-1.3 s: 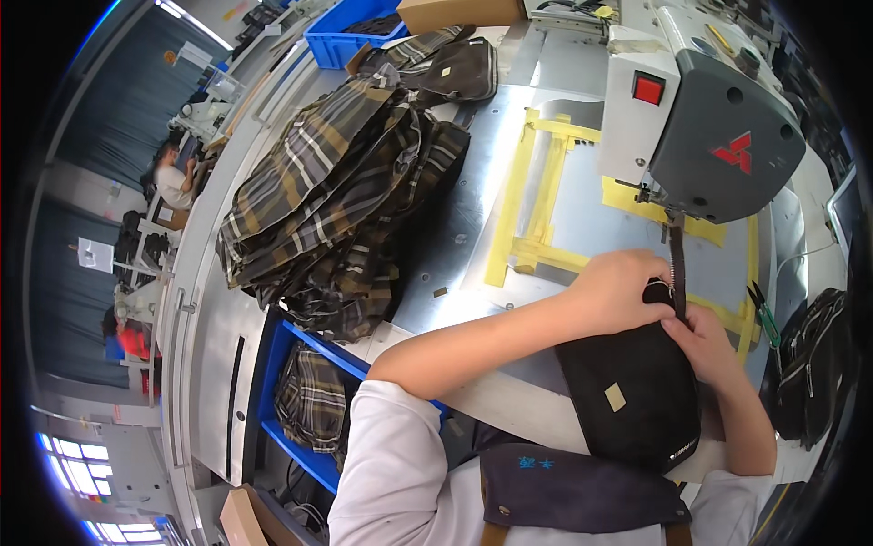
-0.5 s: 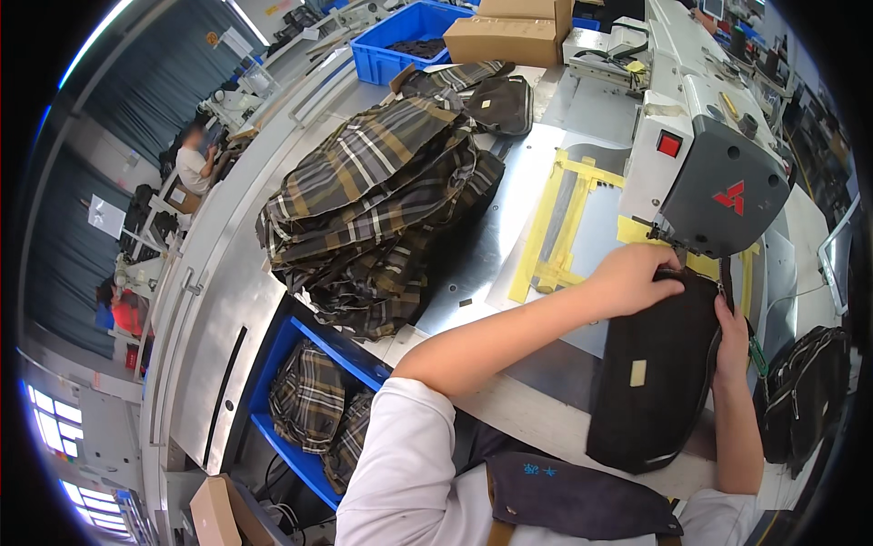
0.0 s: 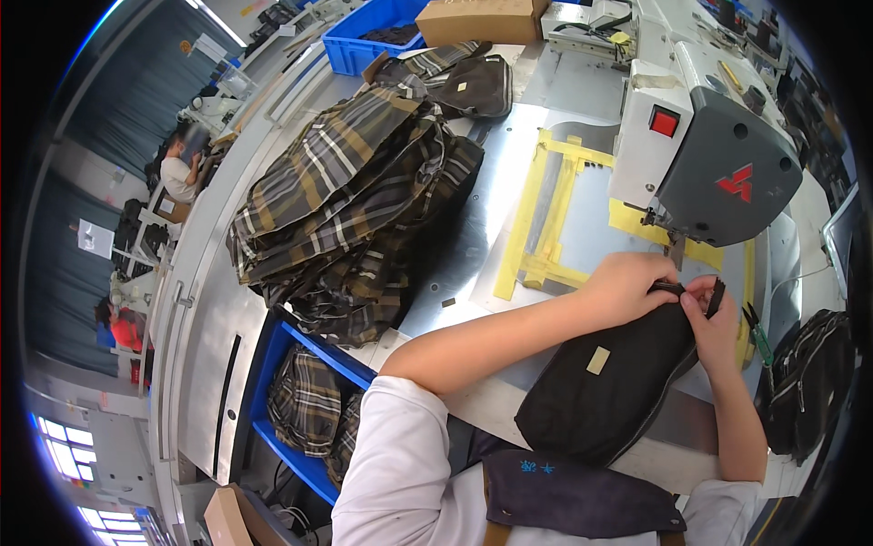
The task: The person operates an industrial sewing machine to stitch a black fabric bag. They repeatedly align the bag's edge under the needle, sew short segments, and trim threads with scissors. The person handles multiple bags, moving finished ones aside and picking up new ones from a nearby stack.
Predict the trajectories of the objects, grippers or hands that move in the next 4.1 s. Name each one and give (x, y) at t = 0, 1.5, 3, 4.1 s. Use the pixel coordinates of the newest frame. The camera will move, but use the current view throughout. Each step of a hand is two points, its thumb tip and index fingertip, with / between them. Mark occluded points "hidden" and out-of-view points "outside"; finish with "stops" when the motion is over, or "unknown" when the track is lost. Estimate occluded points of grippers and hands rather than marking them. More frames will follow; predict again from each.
left hand: (666, 297)/(666, 282) (652, 322)/(665, 313) (644, 309)/(652, 299) (647, 312)/(647, 304)
right hand: (684, 298)/(687, 289) (663, 325)/(665, 318) (667, 314)/(667, 307) (666, 309)/(667, 314)

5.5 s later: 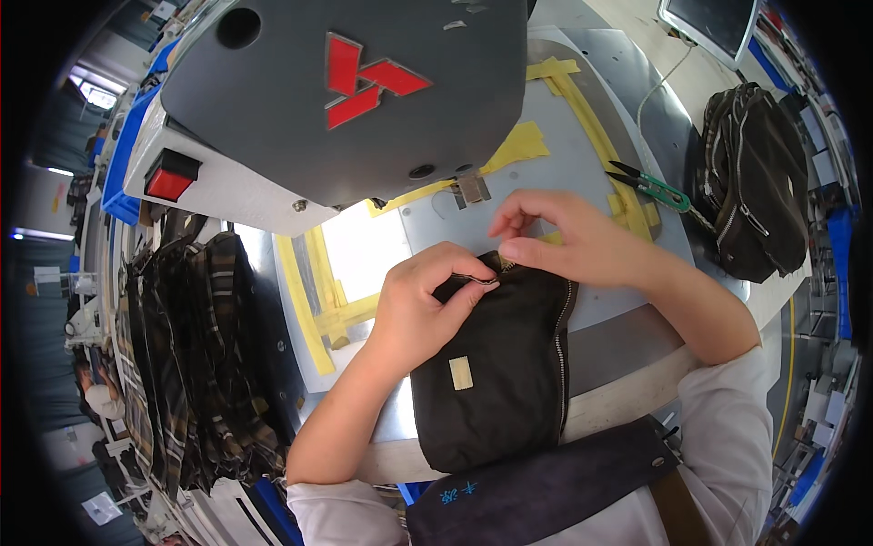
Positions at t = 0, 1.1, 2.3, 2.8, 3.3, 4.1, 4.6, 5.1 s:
black zippered fabric bag: (494, 362) (490, 362) (489, 361) (489, 362) (488, 359) (486, 357) (484, 353) (488, 345)
left hand: (483, 287)/(482, 276) (483, 268)/(475, 259) (477, 270)/(471, 261) (473, 267)/(466, 261) (473, 265)/(467, 258) (469, 260)/(462, 253) (464, 248)/(456, 242) (463, 239)/(451, 235)
right hand: (504, 250)/(505, 246) (501, 262)/(501, 256) (498, 267)/(504, 257) (496, 263)/(501, 256) (502, 267)/(504, 255) (499, 261)/(496, 249) (497, 251)/(498, 236) (497, 226)/(501, 219)

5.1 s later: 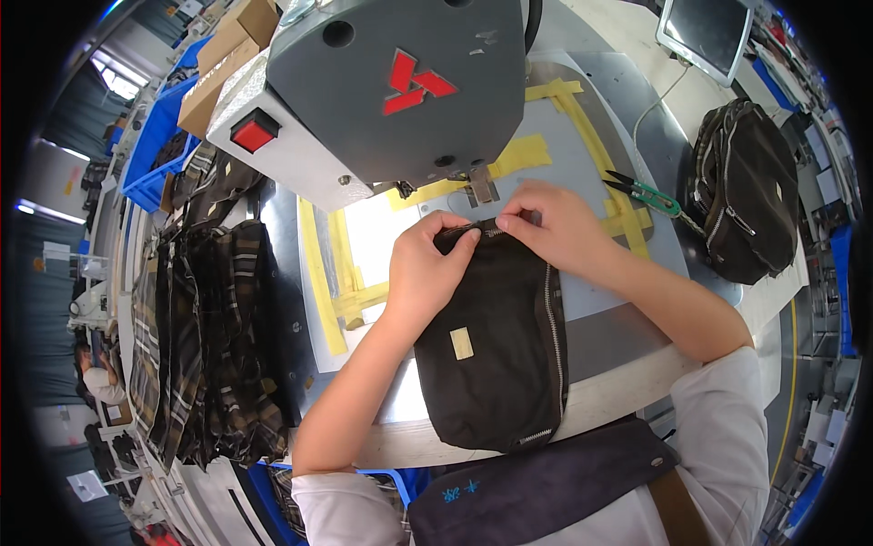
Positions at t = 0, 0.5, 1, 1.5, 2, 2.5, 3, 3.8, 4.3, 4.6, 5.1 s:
black zippered fabric bag: (492, 334) (504, 316) (493, 307) (490, 306) (491, 306) (492, 310) (490, 310) (490, 308) (488, 305) stops
left hand: (474, 235)/(463, 232) (474, 214)/(461, 206) (468, 198)/(458, 185) (468, 200)/(460, 186) (461, 195)/(454, 183) (479, 242)/(464, 201) (476, 249)/(472, 208) (477, 249)/(471, 210) (477, 252)/(472, 208) (474, 252)/(470, 207) (471, 254)/(465, 206)
right hand: (504, 225)/(509, 220) (502, 197)/(507, 188) (506, 196)/(498, 193) (509, 205)/(492, 198) (502, 211)/(487, 201) (501, 210)/(489, 201) (502, 192)/(503, 183) (504, 194)/(499, 193) (504, 198)/(497, 193) (512, 220)/(496, 201) (513, 223)/(496, 202)

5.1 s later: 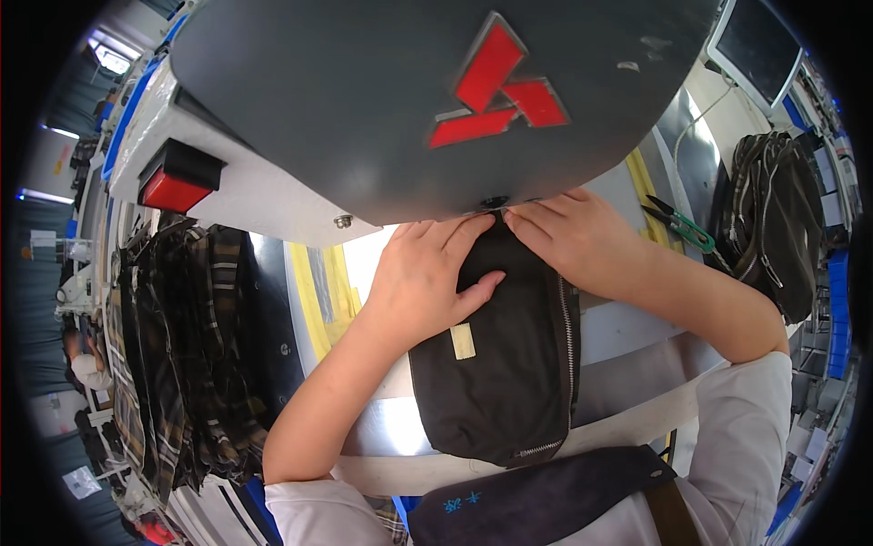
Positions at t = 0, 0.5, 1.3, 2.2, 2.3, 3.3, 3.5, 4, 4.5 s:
black zippered fabric bag: (498, 339) (500, 340) (499, 329) (509, 338) (508, 338) (503, 329) (505, 325) (494, 336) (483, 405)
left hand: (488, 276)/(486, 221) (489, 275)/(489, 218) (482, 258)/(477, 207) (492, 273)/(489, 224) (492, 272)/(488, 224) (493, 243)/(483, 202) (490, 246)/(481, 209) (471, 248)/(468, 219) (484, 317)/(483, 289)
right hand: (539, 244)/(522, 219) (541, 244)/(524, 217) (537, 227)/(524, 206) (546, 244)/(524, 215) (546, 244)/(524, 215) (546, 221)/(522, 196) (542, 223)/(521, 198) (530, 226)/(517, 204) (545, 331)/(541, 319)

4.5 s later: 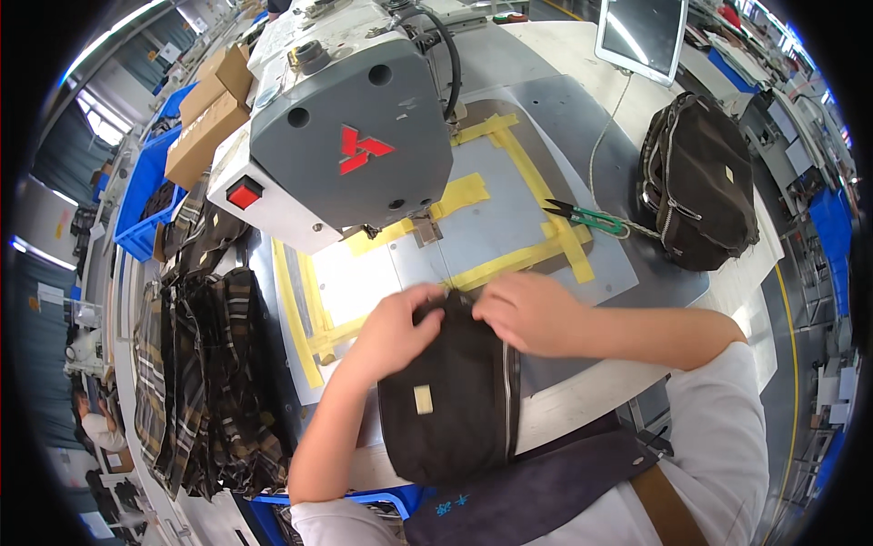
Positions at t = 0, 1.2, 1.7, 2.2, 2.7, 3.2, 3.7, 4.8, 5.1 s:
black zippered fabric bag: (450, 390) (447, 390) (453, 384) (452, 388) (450, 383) (466, 396) (480, 346) (484, 358) (485, 358)
green thread snips: (588, 217) (465, 263) (515, 198) stops
left hand: (437, 316)/(436, 297) (442, 322)/(450, 310) (431, 313)/(433, 304) (450, 350)/(450, 343) (425, 308)/(417, 306) (461, 359)/(435, 306) (438, 325)/(425, 311) (439, 291)/(436, 283) (439, 291)/(436, 284)
right hand: (490, 319)/(482, 309) (468, 280)/(480, 260) (474, 312)/(462, 296) (483, 327)/(477, 320) (469, 313)/(452, 287) (472, 352)/(467, 340) (470, 271)/(465, 249) (456, 272)/(454, 267) (455, 274)/(455, 267)

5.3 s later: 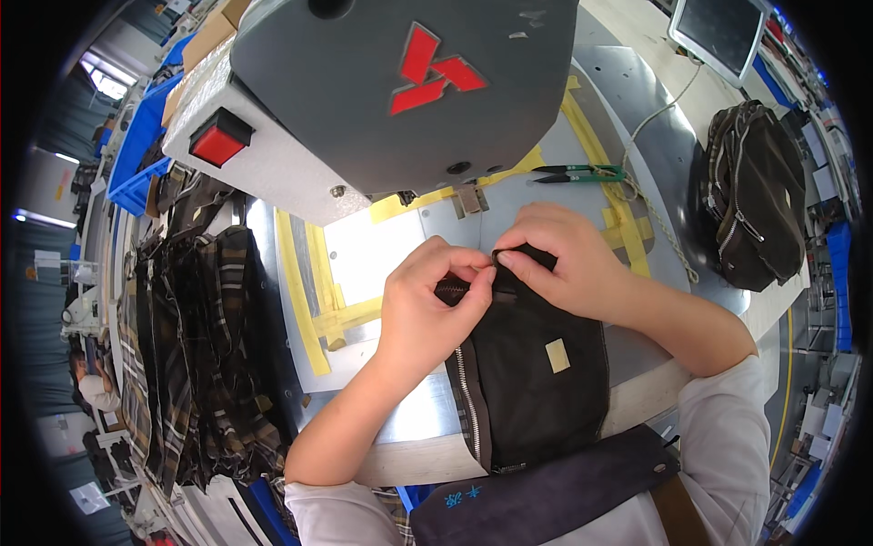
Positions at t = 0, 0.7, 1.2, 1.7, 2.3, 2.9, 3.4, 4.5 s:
left hand: (484, 276)/(481, 268) (466, 269)/(461, 265) (475, 277)/(471, 259) (476, 273)/(480, 262) (497, 301)/(504, 296) (477, 290)/(472, 285) (476, 292)/(479, 280) (478, 291)/(481, 275)
right hand: (506, 262)/(507, 251) (512, 296)/(504, 289) (514, 277)/(511, 271) (513, 274)/(513, 272) (511, 273)/(515, 265) (521, 291)/(517, 280) (514, 285)/(517, 276) (508, 293)/(504, 278)

